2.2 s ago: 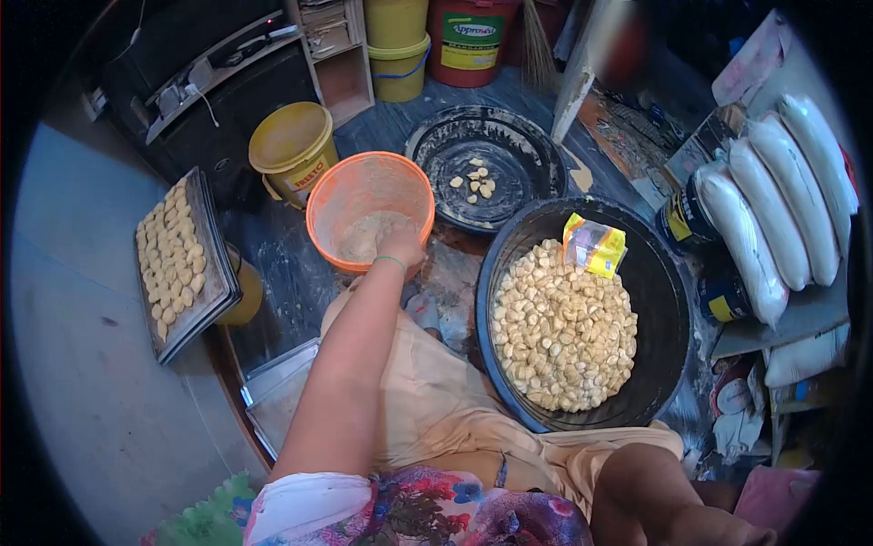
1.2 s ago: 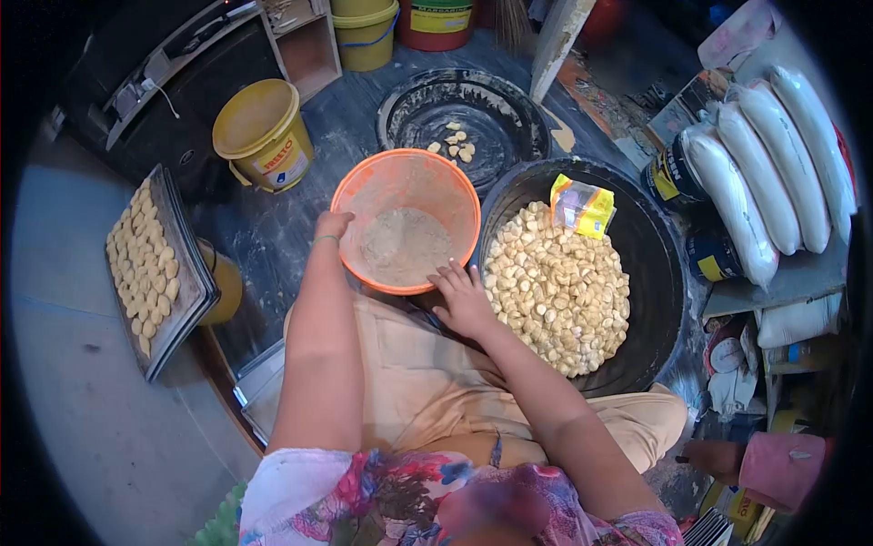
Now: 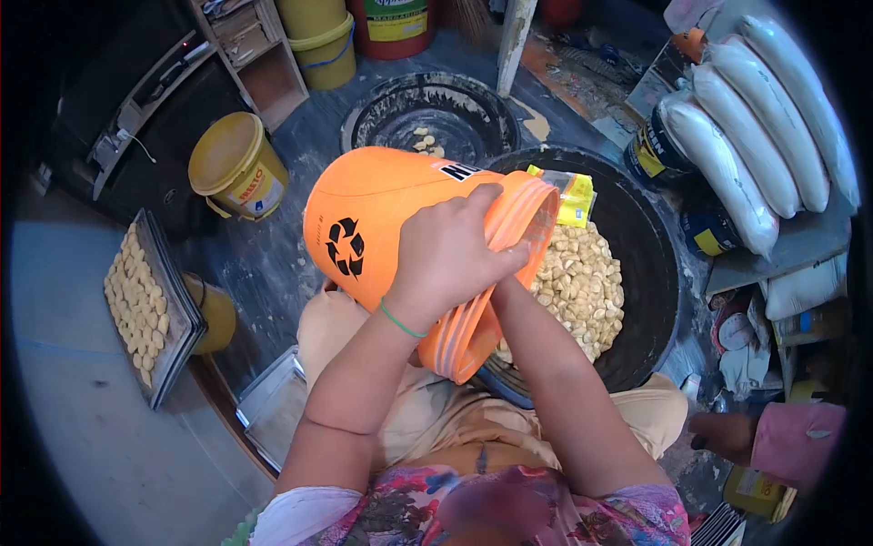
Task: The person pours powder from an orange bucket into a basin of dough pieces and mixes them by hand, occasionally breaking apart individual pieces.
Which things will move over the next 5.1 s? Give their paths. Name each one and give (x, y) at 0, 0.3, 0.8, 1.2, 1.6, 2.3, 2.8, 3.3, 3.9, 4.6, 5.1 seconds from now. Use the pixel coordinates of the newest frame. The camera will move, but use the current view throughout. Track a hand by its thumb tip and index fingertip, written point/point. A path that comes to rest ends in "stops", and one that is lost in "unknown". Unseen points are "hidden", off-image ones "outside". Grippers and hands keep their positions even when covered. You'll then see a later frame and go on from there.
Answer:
orange plastic bucket: (423, 253) (437, 232) (472, 236) (491, 222) (490, 203) (448, 197) (426, 207) (450, 208) (466, 198) (423, 198) (424, 194)
left hand: (520, 253)/(492, 194) (518, 239)/(500, 187) (535, 220)/(508, 174) (539, 211)/(510, 165) (538, 194)/(510, 151) (541, 232)/(528, 183) (530, 207)/(504, 171) (536, 206)/(512, 164) (534, 200)/(510, 154) (526, 216)/(505, 168) (478, 165)/(442, 133)
right hand: (450, 244)/(454, 220) (429, 275)/(429, 252) (464, 265)/(461, 245) (587, 276)/(585, 260) (583, 244)/(579, 235) (430, 256)/(425, 242) (502, 215)/(499, 201) (619, 310)/(618, 312) (555, 200)/(563, 191) (408, 230)/(416, 213) (560, 233)/(551, 226)

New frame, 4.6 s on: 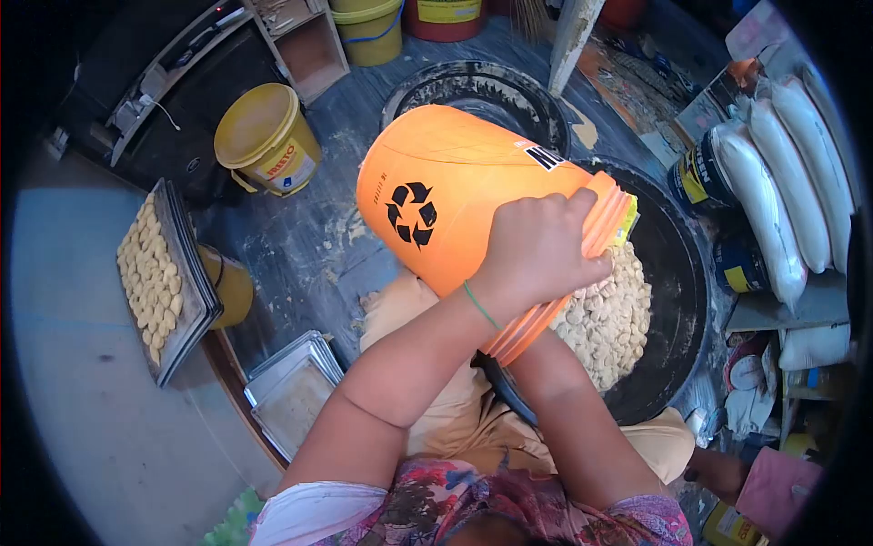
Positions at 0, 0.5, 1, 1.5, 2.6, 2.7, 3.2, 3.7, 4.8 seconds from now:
orange plastic bucket: (484, 221) (478, 217) (460, 210) (460, 212) (466, 215) (461, 218) (470, 216) (480, 214) (452, 215)
left hand: (595, 263)/(579, 202) (555, 198)/(516, 150) (509, 172)/(471, 138) (535, 191)/(498, 147) (565, 210)/(532, 159) (560, 206)/(524, 157) (566, 210)/(534, 158) (559, 200)/(526, 152) (502, 172)/(465, 136)
right hand: (451, 235)/(460, 217) (606, 259)/(598, 250) (616, 231)/(613, 228) (588, 349)/(591, 351) (505, 263)/(505, 251) (570, 256)/(566, 248) (568, 288)/(565, 280) (613, 352)/(612, 349) (598, 270)/(591, 266)

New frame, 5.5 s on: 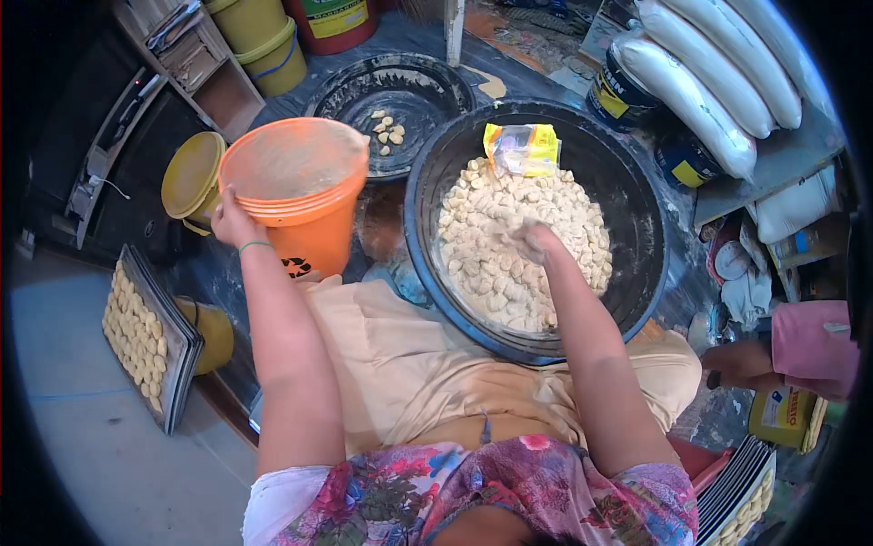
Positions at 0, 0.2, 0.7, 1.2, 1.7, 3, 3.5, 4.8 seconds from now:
orange plastic bucket: (295, 191) (278, 217) (290, 226) (290, 237) (294, 248) stops
left hand: (232, 184)/(231, 191) (233, 220)/(241, 219) (247, 247)/(251, 248) (265, 210)/(251, 229) (458, 195)/(447, 172) (495, 261)/(481, 248) (499, 231)/(489, 240) (504, 218)/(492, 217)
right hand: (524, 214)/(516, 212) (527, 170)/(524, 158) (574, 239)/(569, 219) (594, 265)/(580, 250) (622, 243)/(594, 229) (529, 238)/(551, 222) (536, 232)/(555, 216) (508, 234)/(522, 215)

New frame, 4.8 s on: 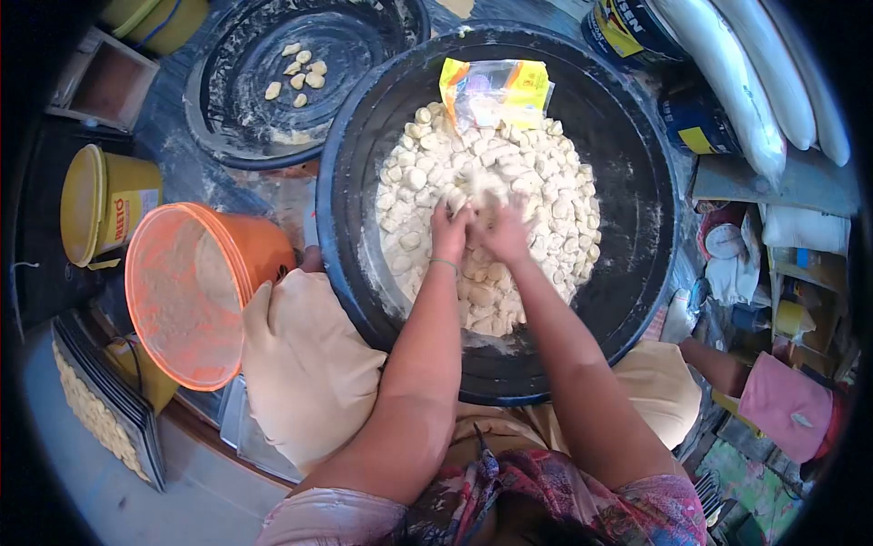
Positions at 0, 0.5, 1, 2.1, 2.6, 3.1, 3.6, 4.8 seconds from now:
handful of dough pieces: (477, 207) (486, 247) (523, 267) (505, 249) (495, 256) (476, 248) (452, 223) (501, 236)
left hand: (468, 206)/(451, 198) (477, 210)/(497, 218) (528, 255)/(521, 254) (504, 238)/(502, 235) (510, 220)/(510, 230) (488, 202)/(497, 203) (446, 194)/(452, 192) (497, 223)/(503, 216)
right hand: (473, 227)/(494, 198) (528, 231)/(528, 219) (546, 264)/(542, 252) (510, 247)/(510, 235) (517, 241)/(521, 220) (518, 229)/(534, 209) (502, 238)/(508, 223) (507, 231)/(510, 222)

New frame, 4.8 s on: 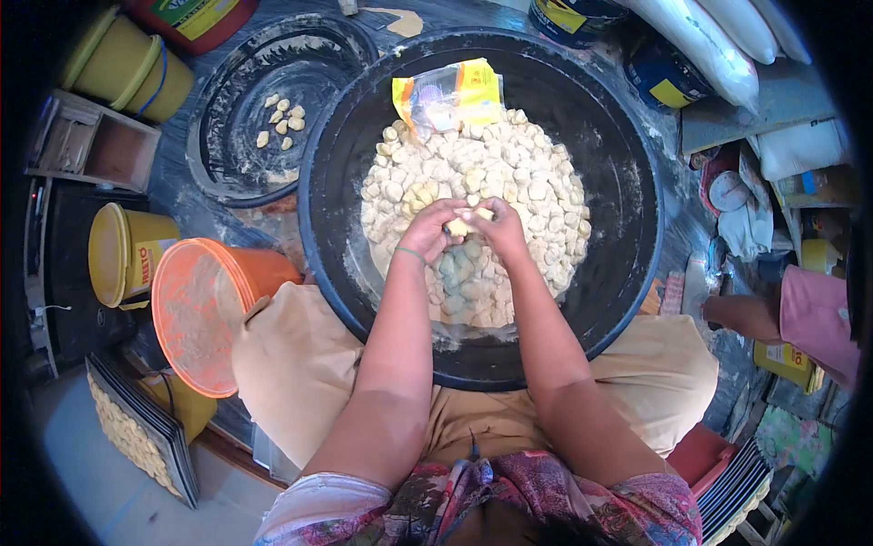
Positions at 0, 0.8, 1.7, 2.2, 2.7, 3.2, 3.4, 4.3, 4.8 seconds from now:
left hand: (457, 209)/(464, 203) (460, 269)/(455, 263) (502, 399)/(507, 367) (500, 396)/(510, 366) (499, 395)/(510, 366) (497, 397)/(508, 368) (498, 397)/(508, 368) (454, 259)/(443, 249) (463, 294)/(445, 255)
right hand: (469, 215)/(473, 207) (498, 292)/(492, 277) (657, 329)/(656, 317) (609, 313)/(606, 302) (652, 249)/(646, 236) (629, 302)/(623, 294) (639, 323)/(634, 316) (730, 304)/(735, 301) (488, 234)/(494, 201)

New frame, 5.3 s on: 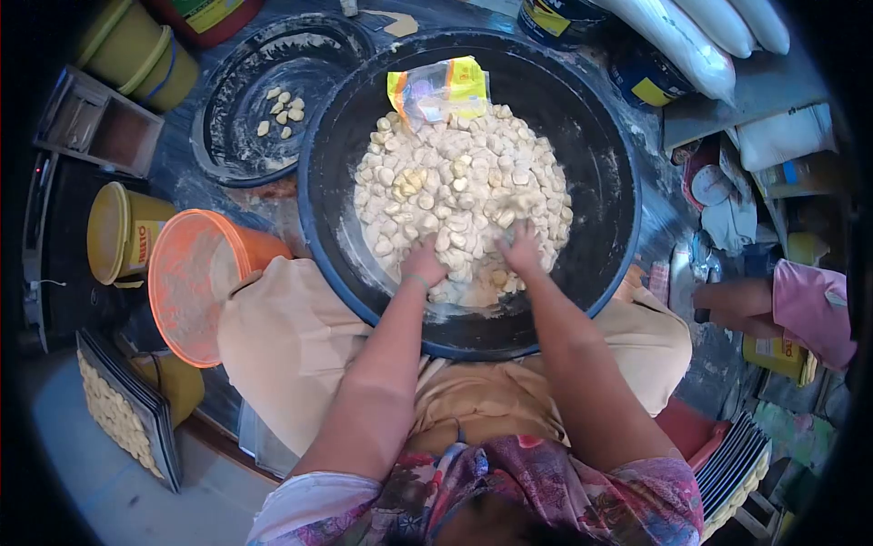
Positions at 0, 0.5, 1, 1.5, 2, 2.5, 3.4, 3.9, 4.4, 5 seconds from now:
lump of stuck-together dough: (471, 246) (475, 238) (487, 259) (500, 220) (495, 223) (513, 203) (504, 216) (506, 248) (501, 228) (512, 213)
left hand: (444, 265)/(424, 231) (474, 218)/(478, 212) (487, 267)/(492, 203) (482, 226)/(498, 187) (483, 208)/(508, 185) (512, 210)/(506, 188) (517, 210)/(521, 212) (512, 204)/(533, 215) (508, 229)/(520, 219) (507, 228)/(507, 197)
right hand: (491, 244)/(508, 221) (484, 254)/(480, 205) (530, 249)/(520, 210) (607, 144)/(595, 138) (616, 171)/(600, 147) (561, 185)/(553, 163) (567, 162)/(549, 154) (521, 249)/(508, 205) (543, 212)/(526, 183) (547, 183)/(539, 169)

